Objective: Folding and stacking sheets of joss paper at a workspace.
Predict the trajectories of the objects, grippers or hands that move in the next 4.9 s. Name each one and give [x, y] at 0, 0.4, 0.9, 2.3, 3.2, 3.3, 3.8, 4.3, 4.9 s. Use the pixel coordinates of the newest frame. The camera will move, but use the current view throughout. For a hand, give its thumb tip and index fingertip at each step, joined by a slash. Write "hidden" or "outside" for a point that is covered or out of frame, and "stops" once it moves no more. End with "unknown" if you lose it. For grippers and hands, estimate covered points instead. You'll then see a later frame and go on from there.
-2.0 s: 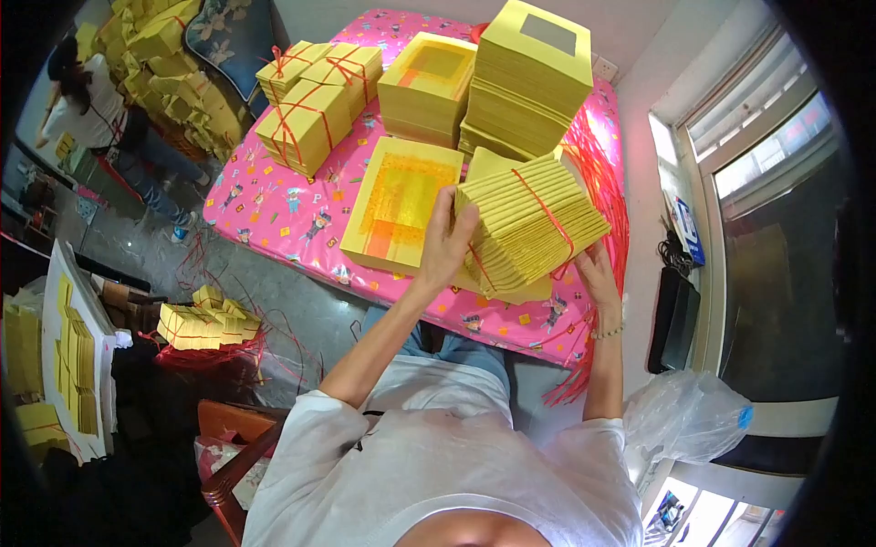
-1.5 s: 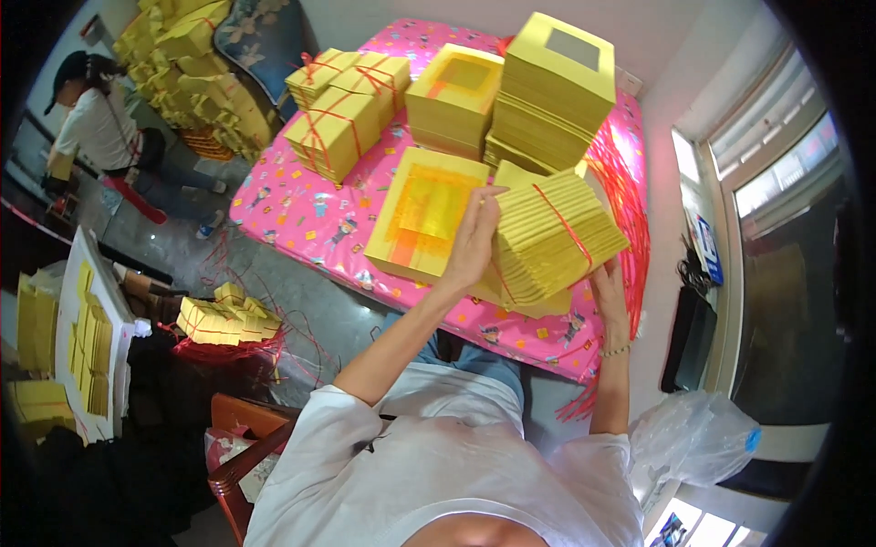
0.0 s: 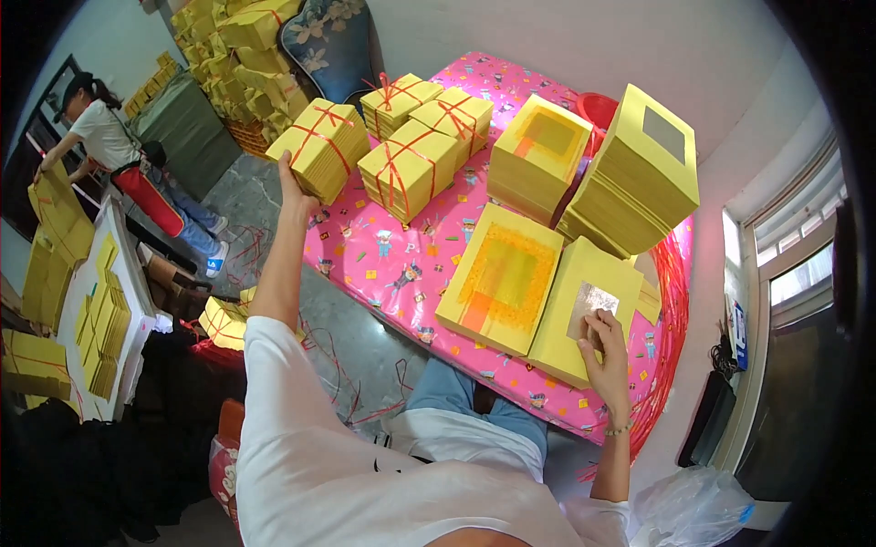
yellow paper bundle tied with red string: [319, 149] [335, 146] [309, 138] [373, 148] stops
left hand: [287, 148]/[310, 148] [316, 142]/[339, 146] [281, 145]/[270, 155] [562, 356]/[554, 349] [588, 355]/[594, 340] [583, 355]/[587, 340] [591, 334]/[588, 337] [592, 341]/[586, 345] [591, 343]/[587, 346]
right hand: [585, 344]/[591, 320] [582, 347]/[590, 324] [594, 348]/[601, 325] [604, 371]/[604, 366] [626, 352]/[643, 331] [618, 353]/[631, 329] [580, 363]/[614, 326] [614, 365]/[633, 343] [610, 373]/[620, 349]

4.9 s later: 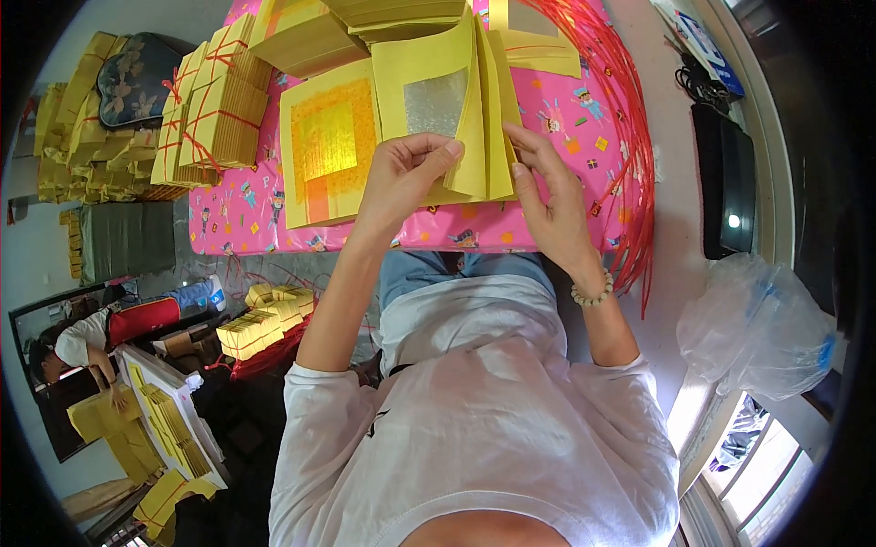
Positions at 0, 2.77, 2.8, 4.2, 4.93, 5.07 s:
left hand: [458, 146]/[463, 152] [472, 145]/[476, 151] [472, 144]/[477, 150] [478, 147]/[478, 155] [482, 153]/[476, 159] [480, 154]/[474, 160]
right hand: [518, 169]/[511, 131] [485, 205]/[502, 132] [483, 206]/[501, 132] [490, 192]/[507, 129] [477, 204]/[495, 142] [477, 204]/[495, 142]

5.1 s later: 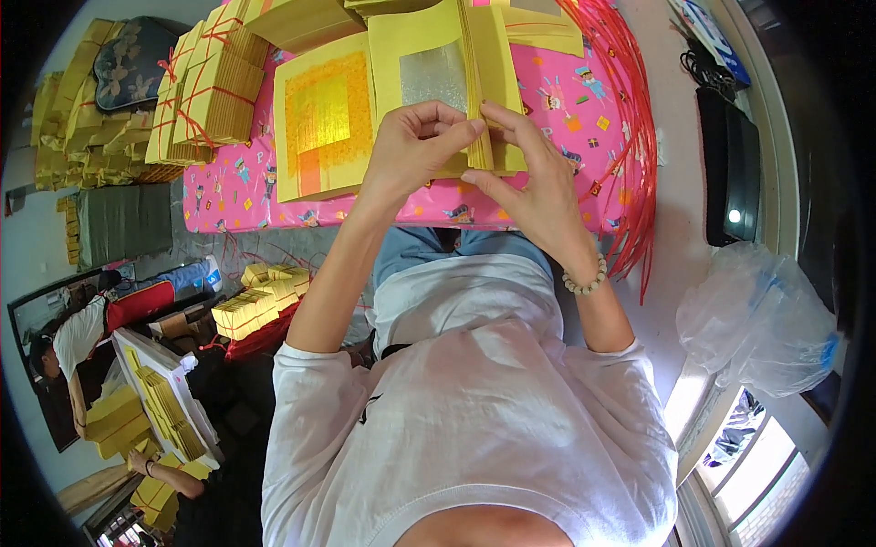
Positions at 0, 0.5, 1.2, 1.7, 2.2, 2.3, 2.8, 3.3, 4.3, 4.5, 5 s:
batch of yellow sheets with silver foil: [434, 82] [439, 79] [441, 78] [440, 50] [435, 38] [434, 30] [434, 84] [453, 121] [462, 68] [469, 75] [445, 109]
left hand: [478, 124]/[471, 131] [479, 125]/[477, 130] [410, 81]/[390, 66] [384, 52]/[360, 28] [390, 39]/[381, 23] [388, 37]/[380, 22] [388, 67]/[390, 48] [415, 122]/[427, 96] [446, 83]/[435, 42] [454, 88]/[416, 32] [416, 91]/[422, 62]
right hand: [473, 175]/[494, 112] [491, 159]/[517, 97] [492, 68]/[483, 42] [498, 41]/[497, 14] [494, 35]/[501, 4] [502, 29]/[502, 1] [522, 63]/[507, 34] [521, 121]/[501, 81] [495, 67]/[519, 17] [500, 57]/[516, 24] [516, 89]/[529, 34]

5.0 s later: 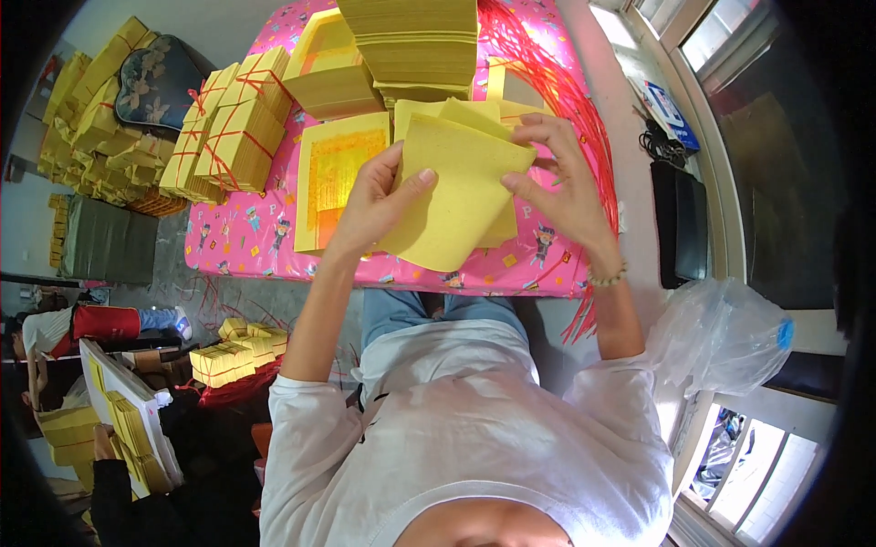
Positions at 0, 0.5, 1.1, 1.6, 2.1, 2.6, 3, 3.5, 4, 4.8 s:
batch of yellow sheets with silver foil: [456, 187] [461, 204] [476, 122] [467, 129] [474, 131] [475, 116] [477, 124] [489, 130] [482, 156] [473, 175]
left hand: [436, 171]/[441, 149] [448, 179]/[453, 163] [446, 118]/[434, 90] [449, 129]/[443, 109] [455, 135]/[454, 119] [458, 113]/[454, 96] [468, 103]/[465, 103] [473, 120]/[466, 102] [465, 141]/[458, 118] [460, 151]/[459, 139]
right hand: [509, 175]/[521, 132] [512, 234]/[494, 198] [478, 146]/[493, 97] [472, 153]/[481, 108] [478, 152]/[480, 124] [479, 131]/[482, 106] [486, 115]/[485, 99] [493, 133]/[497, 106] [498, 141]/[489, 132] [510, 148]/[498, 160]

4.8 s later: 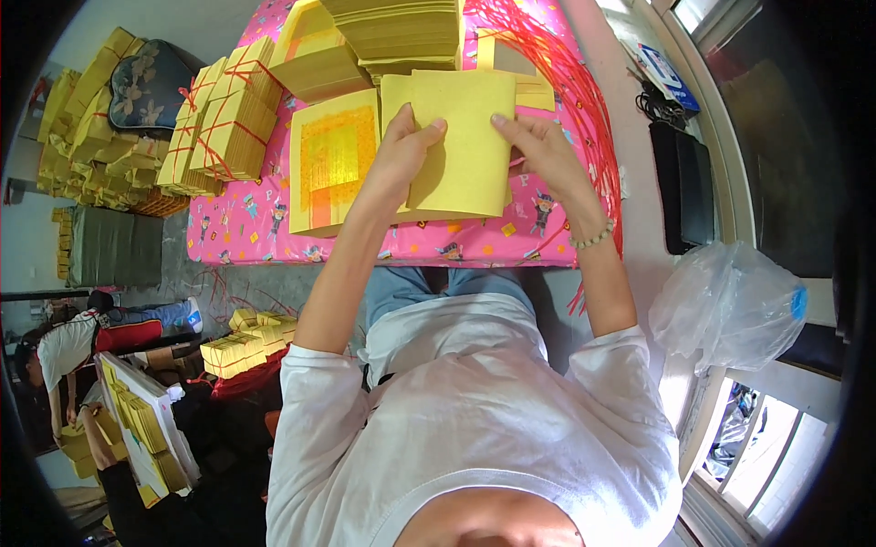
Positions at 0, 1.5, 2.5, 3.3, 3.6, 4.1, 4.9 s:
batch of yellow sheets with silver foil: [461, 142] [480, 173] [549, 165] [551, 151] stops
batch of yellow sheets with silver foil: [435, 158] [435, 158] [435, 158] [441, 142] [441, 141] [442, 142] [437, 134]
left hand: [446, 120]/[446, 108] [456, 143]/[450, 121] [430, 209]/[408, 157] [446, 210]/[437, 171] [454, 207]/[448, 187] [454, 203]/[448, 187] [467, 177]/[460, 163]
right hand: [498, 112]/[488, 126] [518, 138]/[504, 138] [576, 173]/[589, 172] [503, 204]/[505, 184] [506, 194]/[504, 187] [505, 189]/[501, 182] [496, 153]/[500, 137]

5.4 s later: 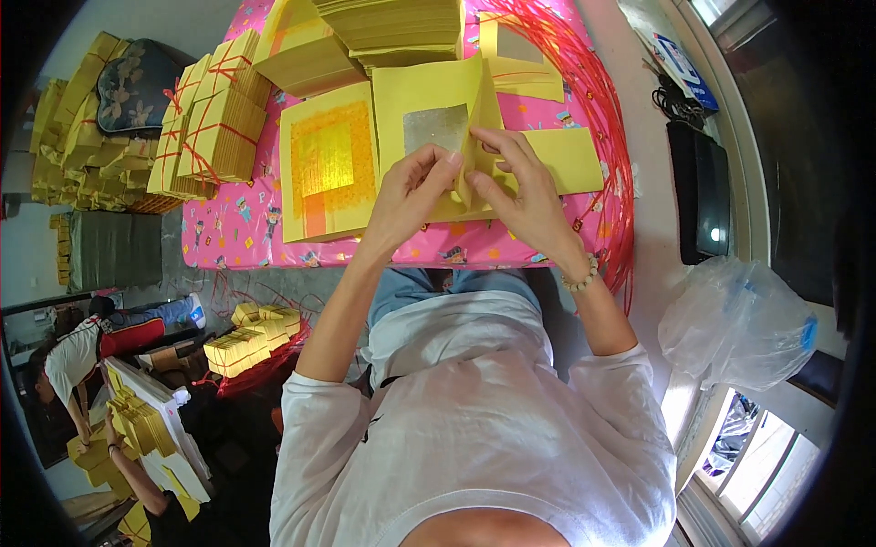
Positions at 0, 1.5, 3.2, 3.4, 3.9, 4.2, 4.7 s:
left hand: [460, 163]/[458, 172] [473, 167]/[474, 174] [483, 168]/[478, 182] [485, 169]/[481, 181] [489, 173]/[484, 183] [493, 181]/[484, 183] [490, 212]/[474, 183]
right hand: [476, 175]/[481, 134] [506, 169]/[499, 133] [507, 163]/[502, 126] [512, 167]/[504, 127] [514, 169]/[505, 129] [513, 169]/[504, 129] [496, 162]/[495, 125]

